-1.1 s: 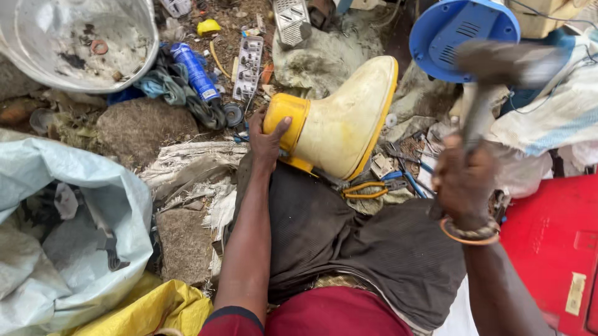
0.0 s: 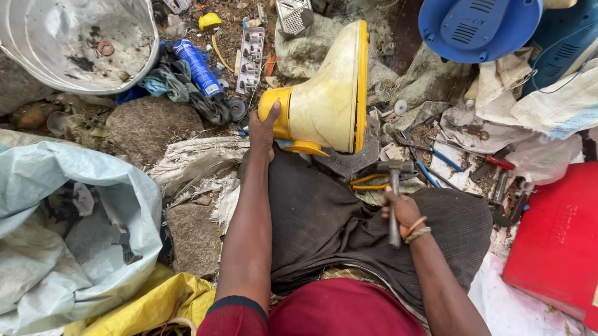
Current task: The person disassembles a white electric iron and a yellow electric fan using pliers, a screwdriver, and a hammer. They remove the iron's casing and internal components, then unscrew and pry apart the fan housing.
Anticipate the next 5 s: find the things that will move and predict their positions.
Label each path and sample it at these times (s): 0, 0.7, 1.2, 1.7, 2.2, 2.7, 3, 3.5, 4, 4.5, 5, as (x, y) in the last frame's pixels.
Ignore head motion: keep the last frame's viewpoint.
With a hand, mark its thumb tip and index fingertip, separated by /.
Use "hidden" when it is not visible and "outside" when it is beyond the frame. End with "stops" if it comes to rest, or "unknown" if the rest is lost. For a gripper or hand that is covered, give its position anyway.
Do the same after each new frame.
yellow and cream fan base housing: (322, 101) (348, 85) (333, 114) (341, 123) (335, 113) (338, 110) (337, 111) (338, 107) (336, 109) (336, 109) (307, 54)
metal hammer: (394, 187) (386, 178) (386, 178) (386, 178) (379, 203) (443, 192) (552, 165) (431, 157) (438, 164) (500, 201) (407, 198)
left hand: (280, 105)/(271, 107) (277, 109)/(274, 99) (285, 102)/(277, 100) (290, 106)/(282, 104) (286, 105)/(272, 98) (286, 99)/(278, 92) (287, 100)/(277, 93) (284, 99)/(276, 94) (289, 102)/(266, 96) (291, 100)/(269, 93) (284, 111)/(269, 99)
right hand: (385, 187)/(386, 190) (385, 99)/(391, 85) (373, 183)/(391, 157) (373, 203)/(394, 167) (388, 189)/(379, 182) (435, 199)/(432, 197) (553, 144)/(561, 140) (427, 169)/(429, 177) (432, 180)/(428, 187) (451, 209)/(455, 212) (397, 211)/(399, 215)

